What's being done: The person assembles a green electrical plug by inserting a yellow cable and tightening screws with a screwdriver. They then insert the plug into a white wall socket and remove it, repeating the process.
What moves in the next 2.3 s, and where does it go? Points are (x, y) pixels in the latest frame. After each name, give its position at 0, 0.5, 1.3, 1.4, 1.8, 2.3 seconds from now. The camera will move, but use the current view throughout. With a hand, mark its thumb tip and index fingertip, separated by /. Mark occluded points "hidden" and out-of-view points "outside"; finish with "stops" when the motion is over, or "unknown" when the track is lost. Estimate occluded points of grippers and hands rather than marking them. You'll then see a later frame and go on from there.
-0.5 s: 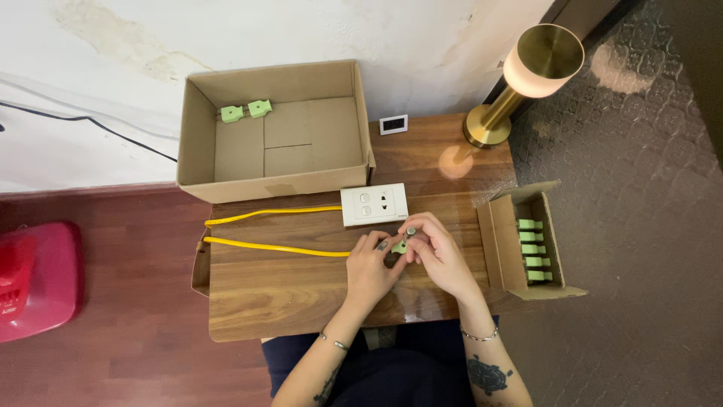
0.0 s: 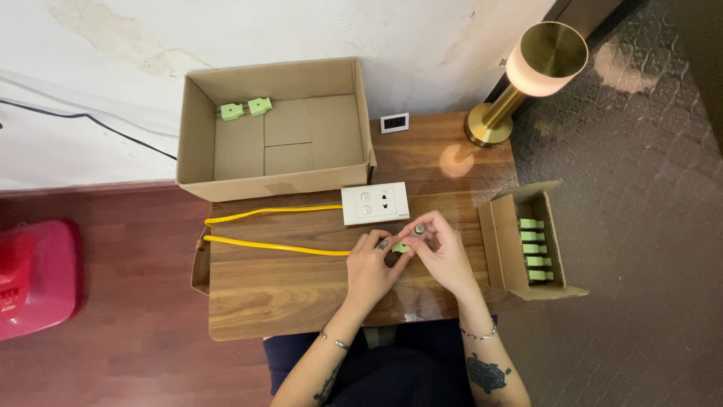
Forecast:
small screwdriver: (416, 232) (415, 226) (406, 234) (406, 244) (415, 230) (423, 229)
right hand: (402, 238)/(409, 227) (405, 236)/(411, 204) (400, 241)/(395, 226) (392, 249)/(398, 234) (419, 230)/(406, 225) (411, 231)/(416, 222)

